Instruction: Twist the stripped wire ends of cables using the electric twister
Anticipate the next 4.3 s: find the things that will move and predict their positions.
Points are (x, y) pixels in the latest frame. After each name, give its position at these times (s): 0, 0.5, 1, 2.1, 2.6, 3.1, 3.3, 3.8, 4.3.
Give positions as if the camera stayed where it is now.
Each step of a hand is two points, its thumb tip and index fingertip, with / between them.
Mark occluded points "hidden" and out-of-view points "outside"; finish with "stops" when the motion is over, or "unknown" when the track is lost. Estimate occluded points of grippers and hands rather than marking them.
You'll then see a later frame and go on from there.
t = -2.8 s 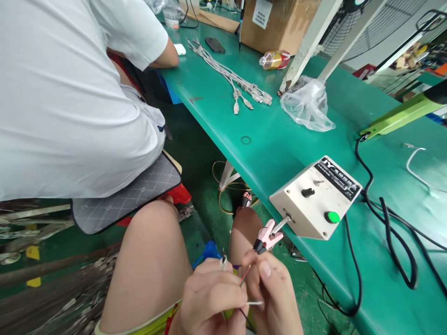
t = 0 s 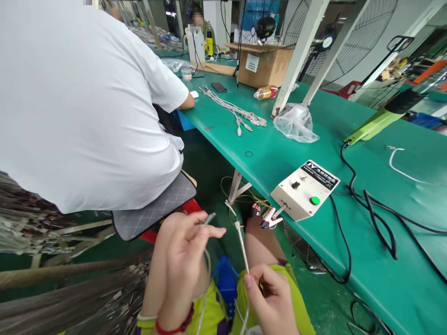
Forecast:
grey cable with stripped colored wires: (237, 223) (229, 226) (224, 227) (260, 235) (275, 256) (263, 255) (261, 250) stops
right hand: (246, 273)/(252, 297) (237, 284)/(243, 306) (235, 287)/(243, 311) unknown

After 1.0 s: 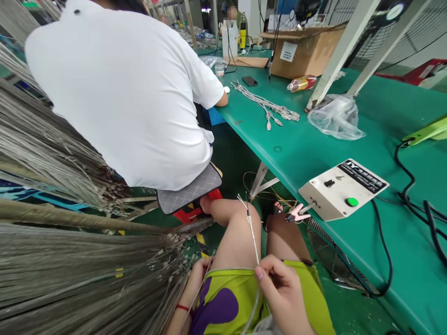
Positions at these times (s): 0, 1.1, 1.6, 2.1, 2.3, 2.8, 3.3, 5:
grey cable with stripped colored wires: (248, 213) (285, 223) (298, 245) (286, 242) (284, 238) (284, 236) stops
left hand: (213, 250)/(217, 249) (286, 223)/(288, 226) unknown

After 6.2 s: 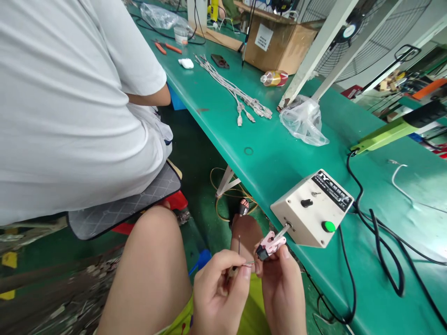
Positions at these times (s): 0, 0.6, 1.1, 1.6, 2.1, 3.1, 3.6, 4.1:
grey cable with stripped colored wires: (244, 265) (254, 288) (256, 291) (242, 271) (242, 265) (246, 266) (244, 280) (253, 299)
left hand: (243, 263)/(245, 268) (251, 285)/(255, 296) (253, 291)/(254, 293) (241, 268)/(242, 276) (241, 261)/(242, 269) (245, 264)/(247, 271) (242, 279)/(242, 285) (248, 295)/(257, 306)
right hand: (279, 242)/(264, 266) (256, 289)/(255, 283) (262, 293)/(262, 288) (283, 245)/(261, 249) (287, 235)/(261, 229) (281, 243)/(264, 253) (276, 277)/(258, 284) (265, 291)/(257, 296)

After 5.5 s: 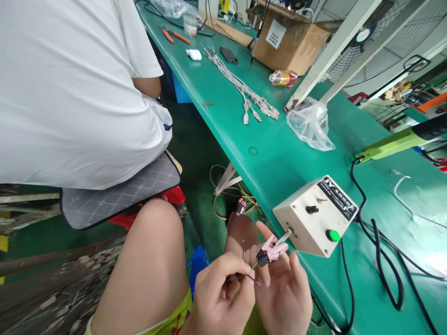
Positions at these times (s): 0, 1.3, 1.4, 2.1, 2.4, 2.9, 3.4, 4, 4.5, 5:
grey cable with stripped colored wires: (248, 273) (256, 321) (252, 314) (246, 303) (241, 276) (242, 271) (245, 273) (244, 298) (254, 299) (243, 292)
left hand: (242, 269)/(250, 278) (255, 319)/(259, 327) (248, 313)/(257, 320) (242, 296)/(247, 306) (235, 271)/(240, 281) (239, 269)/(243, 276) (240, 270)/(245, 278) (241, 295)/(245, 304) outside/(254, 324) (241, 319)/(246, 310)

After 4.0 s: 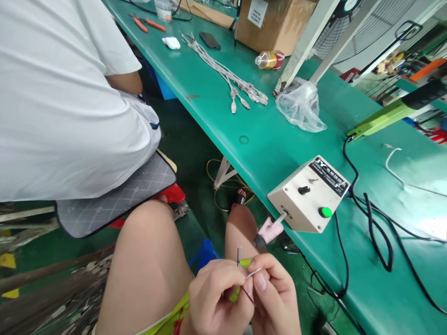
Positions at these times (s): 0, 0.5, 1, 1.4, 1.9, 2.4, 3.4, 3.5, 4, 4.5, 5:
grey cable with stripped colored wires: (244, 280) (253, 280) (242, 275) (250, 279) (238, 267) (238, 265) (239, 257) (240, 257) (243, 255) (239, 260) (243, 276)
left hand: (241, 277)/(245, 285) (254, 314)/(253, 301) (240, 298)/(246, 290) (254, 313)/(256, 311) (242, 283)/(245, 279) (237, 276)/(239, 269) (242, 255)/(241, 258) (243, 255)/(242, 257) (243, 254)/(246, 256) (240, 260)/(242, 262) (244, 274)/(249, 279)
right hand: (255, 274)/(250, 272) (269, 245)/(250, 257) (257, 281)/(250, 277) (249, 272)/(246, 274) (248, 287)/(248, 279) (251, 274)/(246, 267) (282, 221)/(259, 222) (281, 221)/(259, 223) (286, 223)/(256, 216) (270, 238)/(253, 241) (258, 270)/(253, 273)

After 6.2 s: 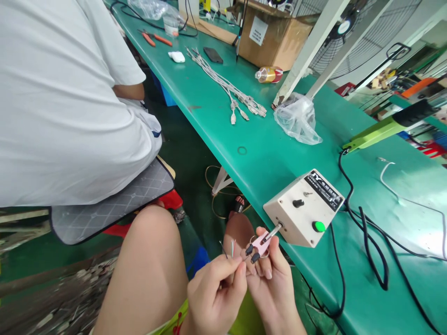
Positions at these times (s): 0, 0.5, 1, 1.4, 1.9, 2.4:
grey cable with stripped colored wires: (236, 262) (237, 267) (243, 296) (245, 295) (239, 278) (235, 262)
left hand: (236, 263)/(242, 266) (237, 266)/(243, 269) (247, 304)/(252, 302) (248, 303)/(251, 300) (240, 282)/(244, 279) (235, 265)/(241, 263)
right hand: (274, 232)/(256, 231) (274, 246)/(250, 250) (259, 298)/(253, 297) (262, 288)/(252, 300) (280, 234)/(258, 229) (277, 231)/(261, 234)

